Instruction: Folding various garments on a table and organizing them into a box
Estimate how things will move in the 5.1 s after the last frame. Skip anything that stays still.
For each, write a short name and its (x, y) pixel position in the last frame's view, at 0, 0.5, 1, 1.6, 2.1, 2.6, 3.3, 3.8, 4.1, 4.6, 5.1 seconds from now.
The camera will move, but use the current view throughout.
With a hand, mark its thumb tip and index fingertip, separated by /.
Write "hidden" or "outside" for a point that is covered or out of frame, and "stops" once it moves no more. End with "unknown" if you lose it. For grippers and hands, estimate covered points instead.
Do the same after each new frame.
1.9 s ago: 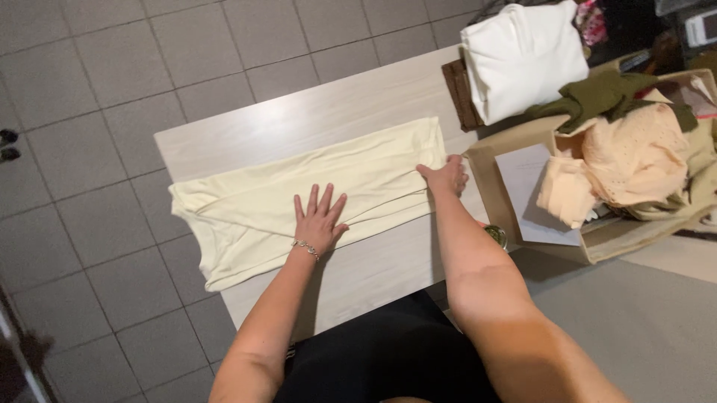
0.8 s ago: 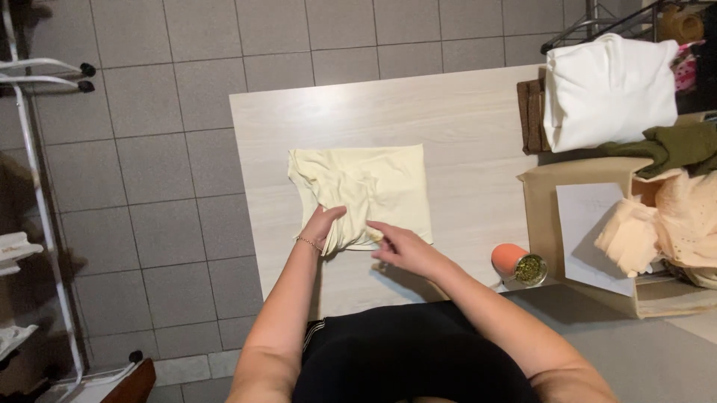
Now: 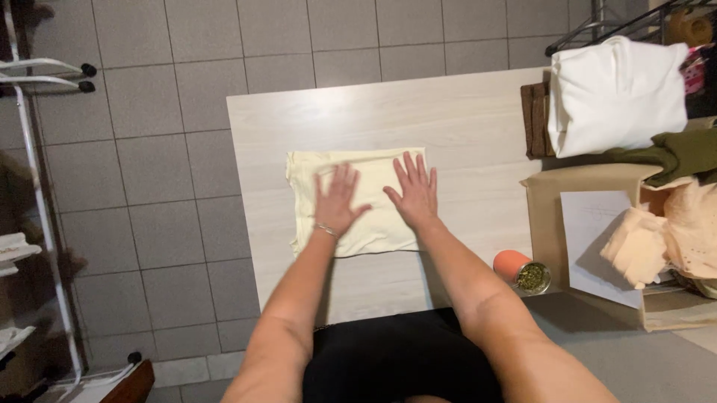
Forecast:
pale yellow shirt: (361, 201) (358, 197) (363, 199) (352, 203) (344, 201) (342, 213) (346, 235) (354, 218) (352, 225) (373, 180) (698, 44)
left hand: (371, 203)/(358, 170) (379, 234)/(382, 207) (344, 201)/(320, 172) (305, 162)/(331, 157) (321, 169)/(301, 139) (306, 209)/(295, 200) (317, 225)/(310, 214) (300, 236)/(307, 235) (322, 226)/(296, 219) (350, 191)/(330, 174) (638, 43)/(629, 34)
right hand: (384, 184)/(395, 160) (407, 209)/(432, 188) (412, 212)/(427, 196) (372, 223)/(383, 187) (331, 273)/(317, 242) (371, 260)/(373, 255) (382, 241)/(387, 225) (418, 244)/(416, 243) (392, 220)/(413, 211) (417, 165)/(428, 153) outside

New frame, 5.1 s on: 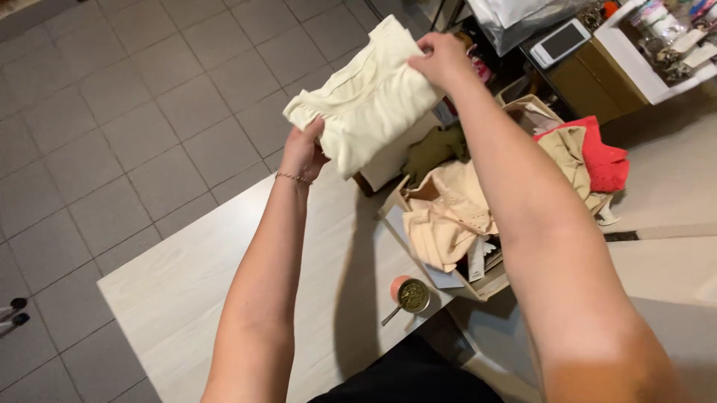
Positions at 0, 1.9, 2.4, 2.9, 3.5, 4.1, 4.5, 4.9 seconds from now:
pale yellow shirt: (364, 98) (372, 145) stops
olive green long-sleeve shirt: (435, 151) (93, 230) outside outside outside (230, 338) (151, 349) (290, 272)
left hand: (323, 118)/(321, 113) (177, 241)/(176, 165) unknown

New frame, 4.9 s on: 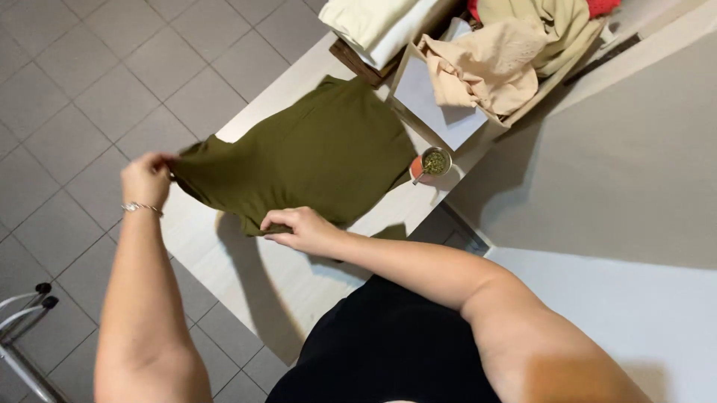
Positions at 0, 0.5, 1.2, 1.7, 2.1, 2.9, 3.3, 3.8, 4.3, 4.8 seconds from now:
olive green long-sleeve shirt: (314, 157) (277, 179) (275, 187) (279, 184) (276, 189) (275, 185) (264, 168) (272, 166) (278, 173) (270, 170)
left hand: (156, 176)/(178, 158) (155, 218)/(132, 209) (277, 292)/(253, 271) (331, 260)/(331, 257) (334, 295)/(328, 285) (292, 297)/(297, 284) (227, 233)/(189, 221) (252, 272)/(232, 282) (244, 292)/(234, 291) (239, 285)/(222, 291)
right hand: (265, 240)/(263, 233) (267, 298)/(251, 290) (395, 201)/(390, 192) (400, 200)/(399, 193) (400, 200)/(389, 192) (385, 161)/(388, 166) (350, 132)/(344, 117) (368, 157)/(385, 139) (388, 142)/(391, 130) (346, 131)/(339, 117)

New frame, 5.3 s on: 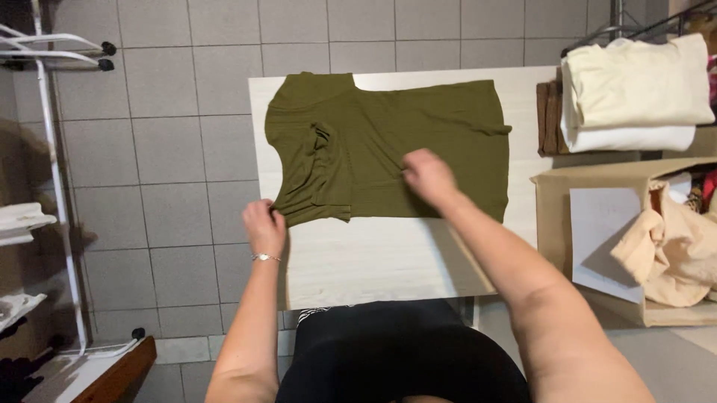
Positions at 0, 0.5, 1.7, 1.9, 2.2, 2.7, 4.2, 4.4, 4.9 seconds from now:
left hand: (275, 216)/(270, 204) (280, 211)/(264, 206) (301, 174)/(295, 170) (306, 185)/(302, 182) (314, 198)/(312, 192) (316, 196)/(316, 190) (315, 207)/(317, 203) (316, 211)/(319, 205) (288, 95)/(278, 81)
right hand: (409, 175)/(409, 170) (323, 196)/(321, 189) (379, 54)/(384, 54) (453, 84)/(457, 82) (470, 126)/(474, 129) (453, 143)/(451, 137) (482, 201)/(481, 193) (481, 204)/(488, 195) (488, 95)/(497, 82)

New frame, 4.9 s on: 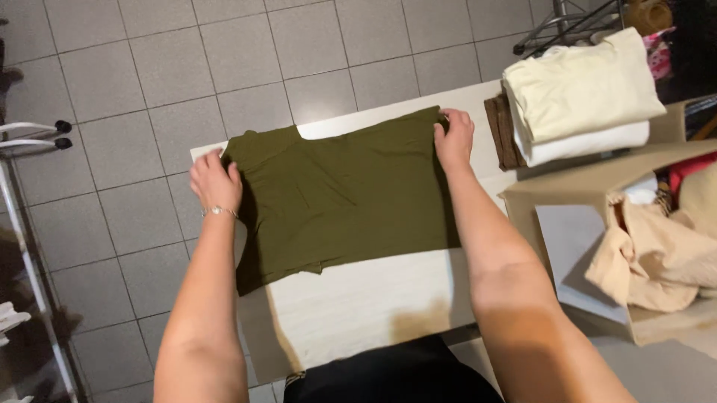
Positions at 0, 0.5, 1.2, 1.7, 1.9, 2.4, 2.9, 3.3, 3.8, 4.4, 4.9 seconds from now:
olive green long-sleeve shirt: (342, 199) (351, 197) (345, 220) (352, 221) (352, 218) (345, 229) (350, 231) (349, 228) stops
left hand: (233, 165)/(220, 154) (249, 130)/(241, 134) (240, 189)/(221, 177) (232, 134)/(222, 136) (239, 154)/(230, 140) (304, 305)/(320, 294) (230, 216)/(230, 200) (222, 192)/(217, 190) (305, 240)/(297, 218) (288, 225)/(282, 218) (281, 221)/(274, 212)
right hand: (437, 127)/(442, 113) (425, 118)/(428, 108) (457, 212)/(453, 206) (449, 216)/(448, 206) (440, 216)/(441, 206) (326, 272)/(327, 258) (344, 328)/(348, 304) (387, 274)/(405, 272) (449, 212)/(452, 204) (436, 198)/(446, 176) (458, 192)/(451, 176)

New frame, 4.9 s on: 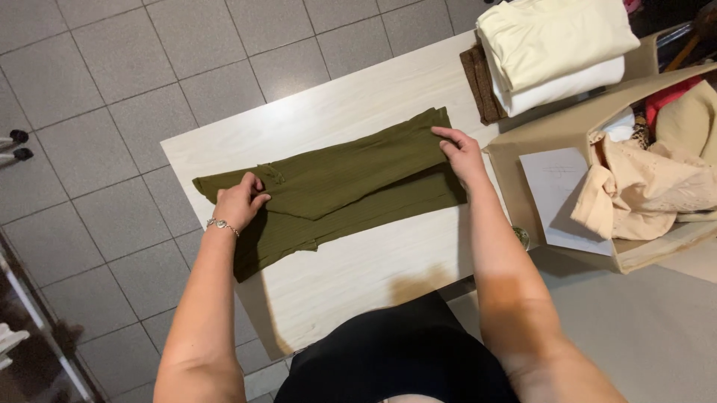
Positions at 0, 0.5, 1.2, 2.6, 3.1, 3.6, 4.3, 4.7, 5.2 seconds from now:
olive green long-sleeve shirt: (336, 190) (344, 188) (337, 193) (304, 203) (301, 203) (308, 200) (324, 209) (299, 217) (301, 213)
left hand: (266, 198)/(258, 190) (202, 252)/(197, 244) (234, 278)/(225, 278) (336, 192)/(329, 176) (325, 189)/(303, 176) (308, 207)/(307, 189) (311, 219)/(312, 196) (271, 205)/(259, 193) (267, 193)/(250, 169)
right hand: (440, 143)/(432, 128) (405, 174)/(401, 156) (331, 221)/(326, 209) (360, 202)/(368, 182) (364, 186)/(379, 174) (366, 184)/(381, 175) (364, 195)/(374, 173) (288, 272)/(278, 235) (288, 265)/(277, 255)

